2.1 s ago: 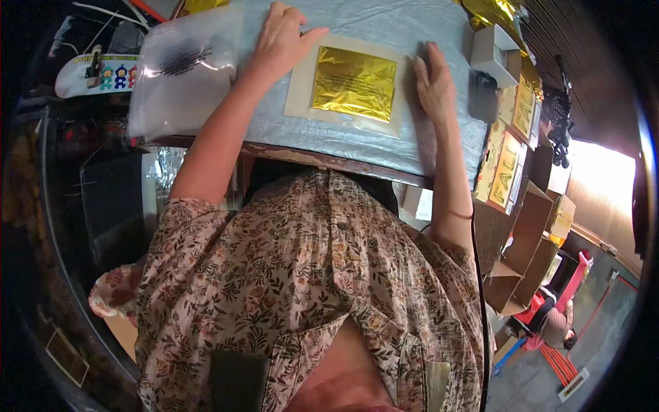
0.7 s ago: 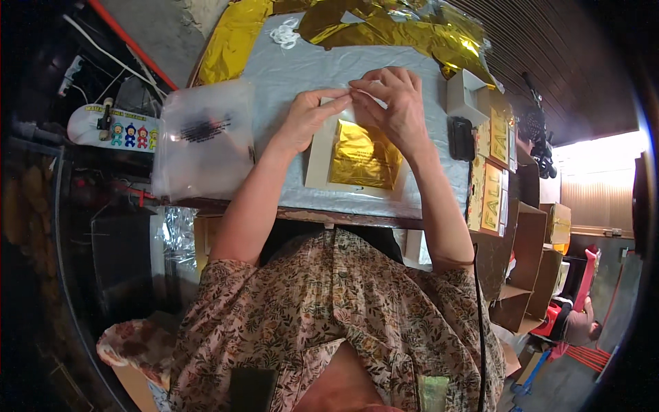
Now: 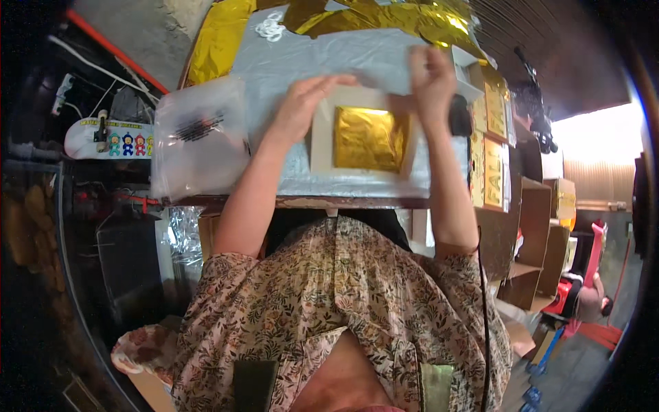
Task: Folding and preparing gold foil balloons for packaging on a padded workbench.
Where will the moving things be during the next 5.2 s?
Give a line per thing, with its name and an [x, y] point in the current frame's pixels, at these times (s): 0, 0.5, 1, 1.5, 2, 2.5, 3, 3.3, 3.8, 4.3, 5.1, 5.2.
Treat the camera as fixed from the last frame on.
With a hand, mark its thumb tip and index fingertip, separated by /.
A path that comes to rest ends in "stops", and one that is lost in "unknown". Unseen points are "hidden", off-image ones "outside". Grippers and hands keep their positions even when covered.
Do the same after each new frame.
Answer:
clear packet with folded gold balloon and card: [366, 136] [353, 122] [359, 126] [351, 131] [351, 135] [353, 136] [354, 135] [344, 133] [351, 128] [356, 117] [273, 221] [236, 243]
left hand: [333, 81]/[349, 84] [311, 66]/[329, 69] [312, 68]/[331, 70] [311, 87]/[307, 75] [317, 90]/[316, 79] [320, 96]/[329, 88] [316, 102]/[333, 97] [309, 103]/[335, 93] [285, 105]/[315, 91] [345, 82]/[330, 76] [233, 263]/[234, 251] [237, 281]/[234, 273]
right hand: [416, 60]/[414, 53] [525, 261]/[522, 255] [467, 132]/[463, 115] [388, 102]/[394, 86] [383, 103]/[391, 86] [382, 104]/[382, 91] [393, 112]/[387, 101] [349, 120]/[352, 91] [377, 118]/[389, 93] [380, 111]/[393, 87] [281, 164]/[277, 161] [293, 156]/[288, 152]

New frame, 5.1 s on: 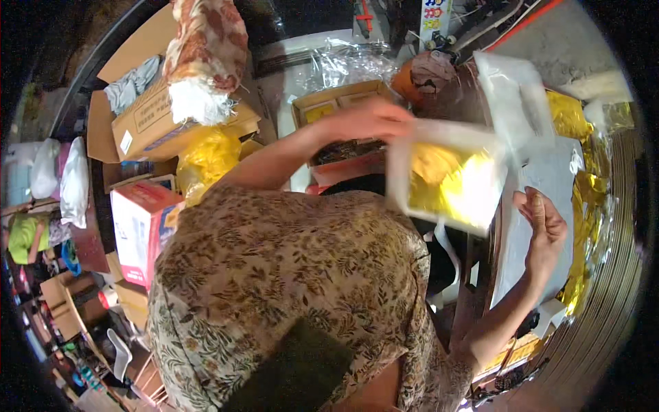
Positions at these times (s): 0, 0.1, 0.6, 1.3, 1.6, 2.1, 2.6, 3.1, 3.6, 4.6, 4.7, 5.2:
clear packet with folded gold balloon and card: [448, 178] [387, 128] [320, 120] hidden hidden hidden hidden hidden hidden hidden hidden hidden
gold foil letter A balloon: hidden hidden hidden hidden hidden [576, 215] [574, 201] [583, 205] [579, 197] [580, 209] [581, 215] [608, 276]
left hand: [405, 136]/[410, 134] [346, 132]/[350, 126] [306, 146]/[301, 141] [351, 50]/[349, 40] [565, 163]/[568, 163] [566, 189]/[569, 189] [580, 204]/[580, 198] [573, 191]/[585, 190] [586, 192]/[578, 183] [579, 196]/[582, 197] [580, 204]/[584, 198] unknown
right hand: [540, 203]/[530, 194] [537, 209]/[529, 200] [519, 250]/[516, 241] [505, 242]/[504, 232] [506, 242]/[506, 231] [554, 250]/[553, 245] [572, 206]/[575, 202] [583, 215]/[582, 212] [572, 198]/[573, 199] [582, 224]/[582, 215] [585, 226]/[584, 217] unknown

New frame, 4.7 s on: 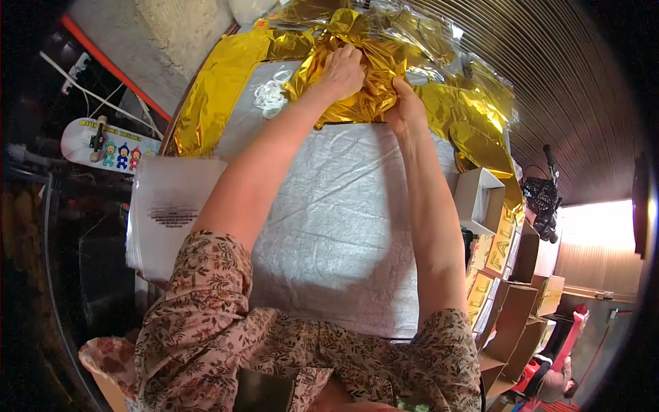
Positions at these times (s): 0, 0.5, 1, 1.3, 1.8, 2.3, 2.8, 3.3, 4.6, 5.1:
gold foil letter A balloon: [375, 82] [487, 56] [499, 84] [386, 150] [344, 210] [343, 213] [326, 213] stops
gold foil letter L balloon: [215, 91] [215, 91] [215, 91] [215, 91] [215, 91] [215, 91] [223, 84] [230, 84] [231, 82] [223, 85]
right hand: [395, 77]/[384, 70] [531, 35]/[520, 29] [547, 106]/[538, 91] [409, 256]/[404, 246] [362, 293]/[369, 263] [345, 268]/[356, 233] [310, 265]/[320, 229] [285, 217]/[291, 176] [229, 114]/[237, 110] [227, 109]/[233, 109]

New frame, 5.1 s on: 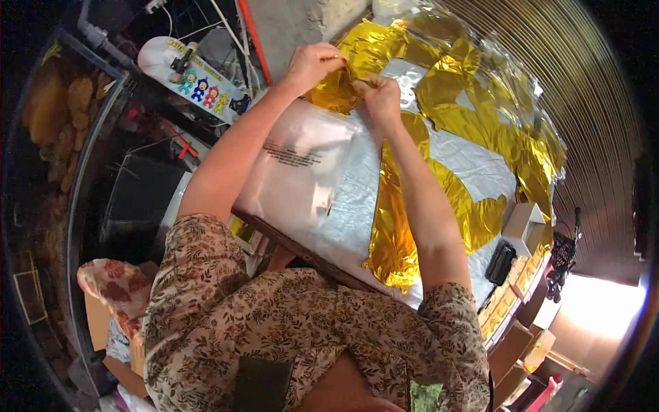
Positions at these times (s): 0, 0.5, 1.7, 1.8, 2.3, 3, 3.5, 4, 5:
gold foil letter L balloon: [355, 60] [362, 59] [379, 33] [387, 24] [482, 79] [418, 202] [421, 207] [416, 203] [421, 214]
left hand: [343, 62]/[340, 54] [329, 97]/[329, 89] [359, 57]/[368, 52] [372, 53]/[379, 47] [390, 60]/[390, 48] [392, 164]/[401, 145] [391, 162]/[395, 144] [389, 163]/[395, 145] [394, 207]/[402, 185]
right hand: [356, 81]/[358, 84] [362, 75]/[365, 89] [391, 38]/[388, 48] [405, 30]/[403, 41] [601, 65]/[599, 70] [416, 264]/[413, 252] [418, 230]/[439, 199] [424, 220]/[435, 196] [432, 218]/[441, 193]

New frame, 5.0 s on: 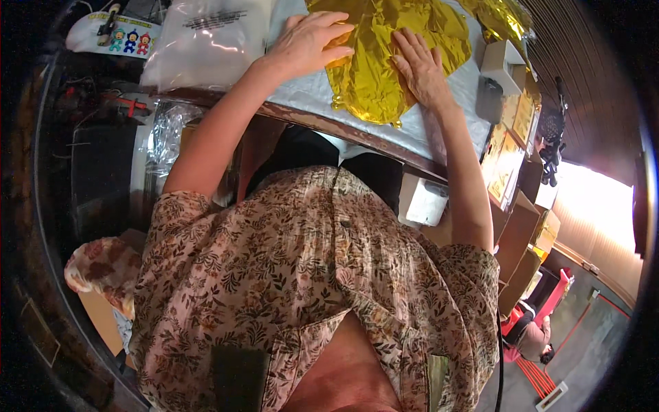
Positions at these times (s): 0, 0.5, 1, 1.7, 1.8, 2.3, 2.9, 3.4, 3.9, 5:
left hand: [345, 48]/[349, 26] [340, 55]/[345, 30] [349, 85]/[357, 56] [343, 83]/[356, 55] [343, 83]/[355, 55] [349, 84]/[356, 55] [343, 57]/[346, 34] [343, 61]/[343, 39] [346, 68]/[352, 46] [392, 36]/[401, 28]

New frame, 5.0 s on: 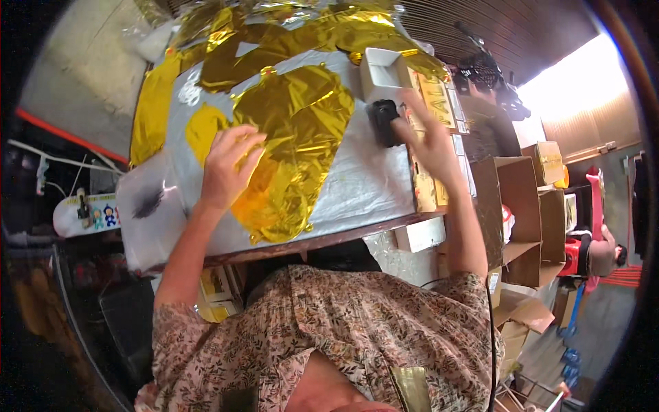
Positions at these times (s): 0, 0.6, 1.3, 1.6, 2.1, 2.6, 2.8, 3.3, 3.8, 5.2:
gold foil letter F balloon: [376, 36] [391, 44] [393, 39] [417, 43] [450, 58] [454, 61] [460, 49] [469, 27] [417, 44] [307, 161]
left hand: [260, 149]/[262, 137] [352, 46]/[342, 57] [384, 19]/[373, 8] [422, 26]/[429, 12] [371, 35]/[371, 31] [379, 39]/[377, 27] [396, 22]/[392, 4] [421, 22]/[414, 20] [373, 71]/[364, 59] [334, 150]/[327, 131]
right hand: [397, 125]/[401, 95] [427, 65]/[431, 55] [423, 41]/[422, 39] [424, 39]/[428, 36] [465, 51]/[466, 54] [477, 56]/[476, 49] [479, 51]/[483, 42] [528, 25]/[526, 18] [528, 26]/[515, 16] [332, 134]/[324, 131]

